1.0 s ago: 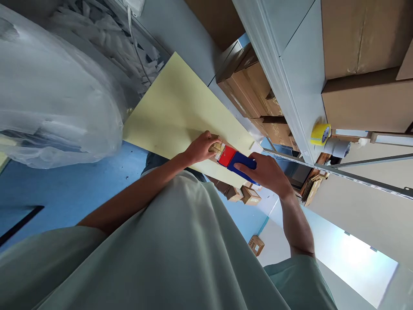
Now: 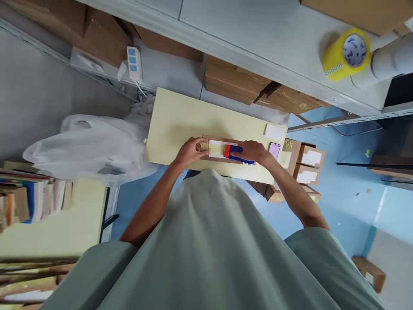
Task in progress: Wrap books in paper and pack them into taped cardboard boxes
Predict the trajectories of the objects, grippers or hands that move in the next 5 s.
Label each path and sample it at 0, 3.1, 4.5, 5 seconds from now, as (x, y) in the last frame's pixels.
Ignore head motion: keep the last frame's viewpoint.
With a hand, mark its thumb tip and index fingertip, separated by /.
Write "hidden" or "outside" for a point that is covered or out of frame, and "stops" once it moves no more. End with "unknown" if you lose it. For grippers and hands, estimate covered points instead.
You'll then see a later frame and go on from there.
small cardboard box with white labels: (218, 150) (209, 145) stops
orange and blue tape dispenser: (237, 153) (235, 170) (237, 162) (238, 161)
left hand: (208, 151)/(207, 142) (195, 158)/(188, 147) (227, 149)/(230, 139) (231, 146)/(229, 132)
right hand: (233, 154)/(239, 151) (232, 172)/(234, 172) (233, 169)/(238, 160) (233, 168)/(238, 159)

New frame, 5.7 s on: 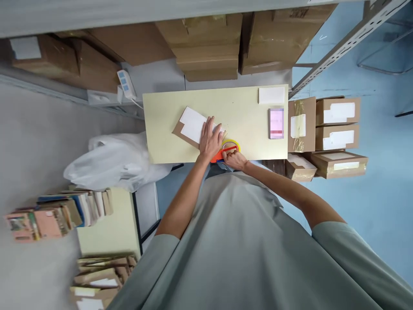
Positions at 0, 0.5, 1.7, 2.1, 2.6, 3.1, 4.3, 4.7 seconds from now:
small cardboard box with white labels: (196, 128) (199, 129) (192, 143) (191, 144) (190, 144) (193, 140) (194, 139) (190, 139)
orange and blue tape dispenser: (225, 151) (245, 122) (216, 151) (230, 123) (225, 120) (224, 149) (227, 115) (218, 105)
left hand: (224, 132)/(223, 123) (223, 131)/(215, 118) (207, 139)/(207, 128) (207, 140)/(207, 128) (193, 124)/(179, 122) (216, 142)/(215, 136) stops
right hand: (223, 159)/(225, 155) (242, 130)/(244, 125) (217, 157)/(211, 157) (233, 128)/(228, 126) (229, 124)/(224, 121) (225, 156)/(221, 156) (229, 121)/(223, 119) (211, 110)/(218, 107)

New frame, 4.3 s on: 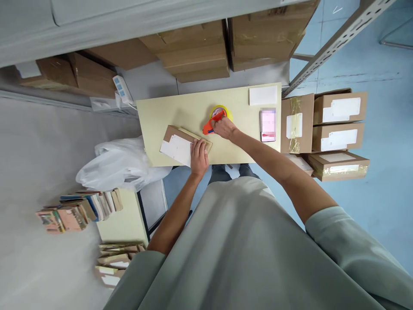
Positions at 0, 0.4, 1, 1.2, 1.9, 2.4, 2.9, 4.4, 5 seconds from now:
small cardboard box with white labels: (185, 146) (179, 148) (131, 168) (131, 168) (183, 149) (183, 150) (191, 144) (198, 132) (203, 129)
orange and blue tape dispenser: (217, 120) (206, 111) outside outside outside stops
left hand: (206, 150)/(206, 142) (205, 152)/(207, 142) (88, 36)/outside outside (171, 128)/(169, 124) (168, 126)/(171, 129) (176, 139)/(176, 135) (180, 141)/(181, 141) (183, 147)/(182, 136)
right hand: (219, 126)/(214, 123) (198, 118)/(207, 113) outside outside (205, 132)/(213, 137) (213, 149)/(212, 149) (220, 145)/(220, 144) (210, 149)/(216, 143) (236, 143)/(233, 131)

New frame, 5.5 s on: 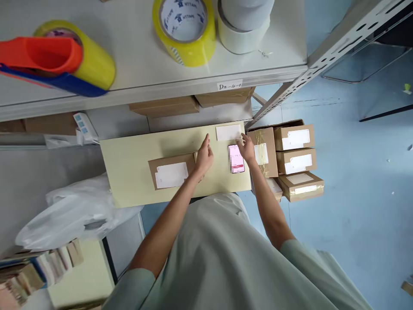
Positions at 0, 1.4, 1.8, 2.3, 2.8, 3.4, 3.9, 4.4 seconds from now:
white adhesive label: (228, 133) (230, 132) (249, 127) (253, 130) (249, 150) (225, 185) (218, 197) (201, 221)
left hand: (210, 148)/(208, 134) (227, 128)/(229, 127) (230, 141)/(239, 128) (231, 142)/(239, 129) (231, 154)/(233, 152) (211, 213)/(211, 209) (206, 230)/(205, 224) (206, 238)/(207, 235)
right hand: (236, 138)/(238, 134) (235, 132)/(233, 129) (263, 125)/(256, 130) (264, 127)/(257, 136) (262, 150)/(258, 158) (246, 181)/(249, 187) (241, 191)/(243, 194) (216, 204)/(223, 195)

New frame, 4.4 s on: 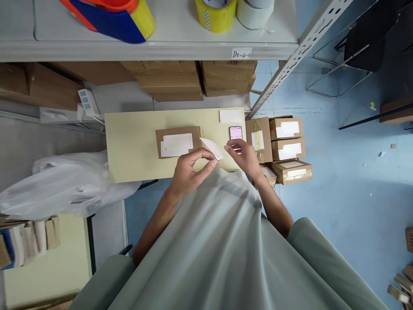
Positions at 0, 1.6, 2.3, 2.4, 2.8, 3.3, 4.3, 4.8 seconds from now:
white adhesive label: (212, 148) (138, 135) (81, 127) (82, 128) (113, 126) (167, 134) (185, 148) (180, 146)
white label backing paper: hidden (128, 143) (31, 141) hidden hidden hidden hidden hidden
left hand: (217, 160)/(216, 163) (113, 154)/(117, 154) (19, 138)/(16, 138) unknown
right hand: (224, 143)/(227, 146) (149, 132)/(162, 139) (75, 124)/(96, 132) (79, 123)/(99, 132) (115, 125)/(129, 132) (167, 146)/(171, 150) (203, 141)/(207, 145) (193, 142)/(201, 148)

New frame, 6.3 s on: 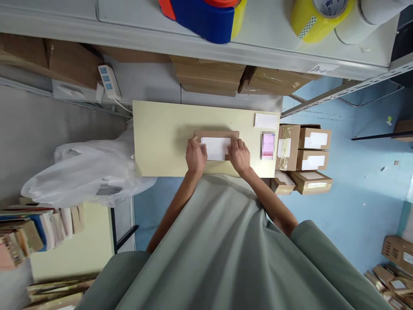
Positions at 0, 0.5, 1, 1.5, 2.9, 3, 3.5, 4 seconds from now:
small cardboard box with white labels: (216, 145) (216, 145) (217, 147) (222, 160) (282, 200) (290, 200) (337, 176) (317, 160)
white adhesive label: (216, 148) (218, 148) (217, 149) (224, 162) (286, 193) (295, 193) (349, 170) (321, 162)
left hand: (209, 144)/(204, 139) (219, 151)/(210, 137) (225, 158)/(213, 145) (225, 174)/(213, 162) (271, 203)/(268, 199) (279, 202)/(276, 198) (328, 186)/(321, 175) (311, 180)/(307, 172)
right hand: (227, 149)/(227, 146) (218, 163)/(221, 141) (225, 154)/(225, 137) (239, 171)/(237, 157) (302, 211)/(298, 199) (310, 210)/(305, 199) (368, 190)/(363, 174) unknown

